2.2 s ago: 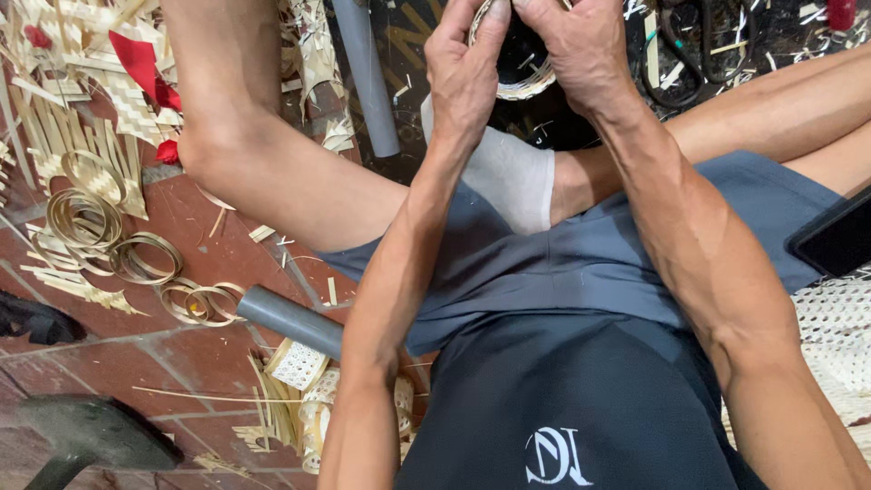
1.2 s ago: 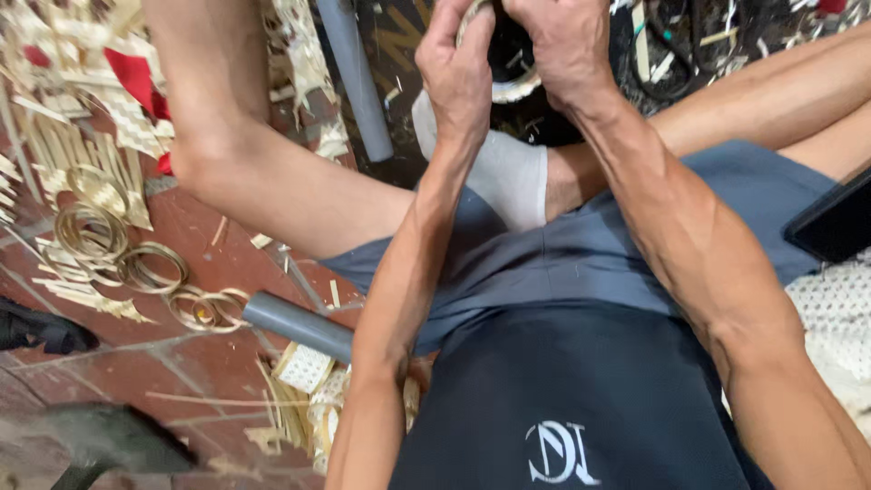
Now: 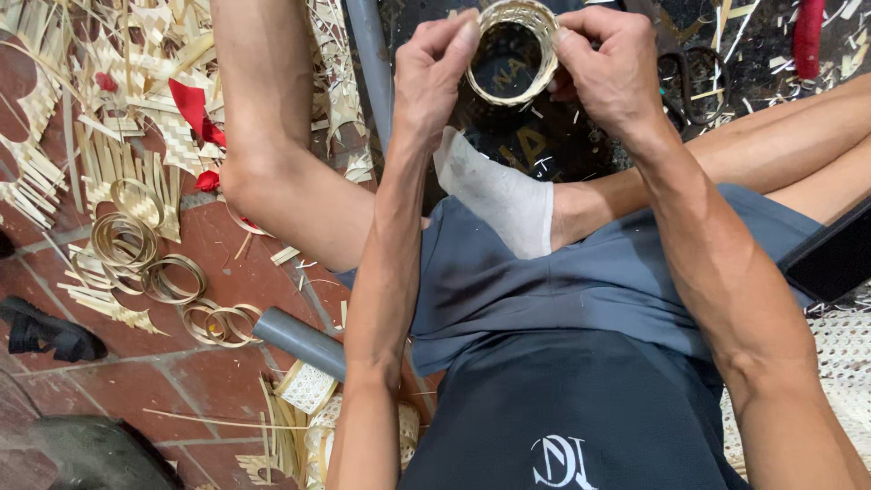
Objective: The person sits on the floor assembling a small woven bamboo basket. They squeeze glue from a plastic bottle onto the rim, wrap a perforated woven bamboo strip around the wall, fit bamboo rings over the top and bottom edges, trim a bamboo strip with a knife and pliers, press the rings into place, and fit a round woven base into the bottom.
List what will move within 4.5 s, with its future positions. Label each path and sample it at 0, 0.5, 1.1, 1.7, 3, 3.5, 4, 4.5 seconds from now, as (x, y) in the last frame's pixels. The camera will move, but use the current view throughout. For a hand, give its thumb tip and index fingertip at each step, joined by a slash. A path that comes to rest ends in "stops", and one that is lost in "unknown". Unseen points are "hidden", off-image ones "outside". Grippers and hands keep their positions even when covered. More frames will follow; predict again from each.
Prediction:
perforated woven bamboo basket wall: (513, 53) (518, 65) (514, 80) (516, 87) (539, 99) (526, 96) (528, 96) (514, 99)
round woven bamboo base: hidden hidden hidden hidden hidden hidden outside (523, 93)
left hand: (476, 11)/outside (481, 56)/(469, 35) (485, 100)/(468, 61) (495, 48)/(491, 36) (503, 107)/(490, 82) (486, 109)/(481, 86) (487, 115)/(478, 87) (480, 117)/(471, 84)
right hand: (555, 30)/(544, 32) (555, 56)/(559, 51) (548, 75)/(558, 66) (501, 45)/(519, 38) (551, 20)/outside unknown

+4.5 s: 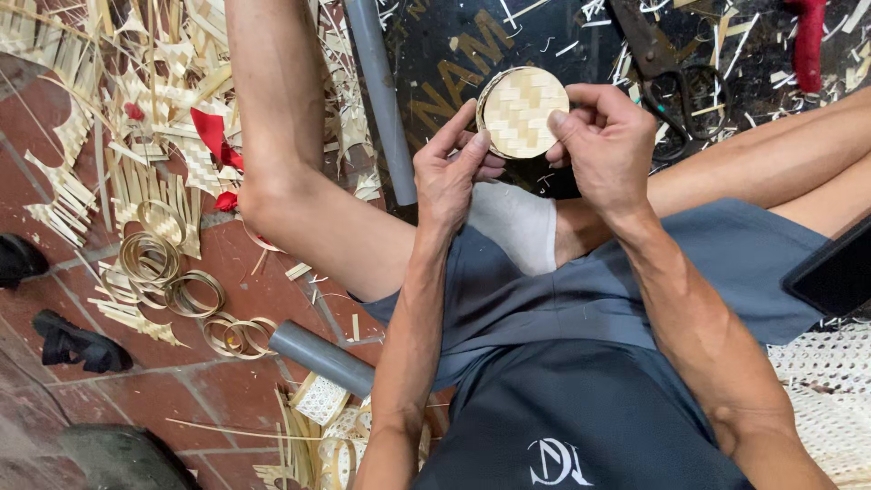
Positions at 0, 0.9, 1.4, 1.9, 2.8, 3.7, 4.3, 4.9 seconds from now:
perforated woven bamboo basket wall: (517, 117) (520, 113) (526, 105) (531, 92) (560, 126) (527, 106) stops
round woven bamboo base: (525, 112) (520, 115) (526, 105) (535, 91) (535, 134) (526, 107) stops
left hand: (484, 135)/(475, 103) (504, 143)/(474, 101) (519, 137)/(482, 90) (531, 126)/(483, 78) (507, 154)/(505, 111) (515, 129)/(483, 104) stops
right hand: (554, 113)/(560, 96) (538, 103)/(555, 73) (540, 127)/(555, 63) (562, 99)/(555, 70) (598, 101)/(550, 36) (516, 110)/(530, 52) (515, 97)/(528, 59) (510, 116)/(528, 48)

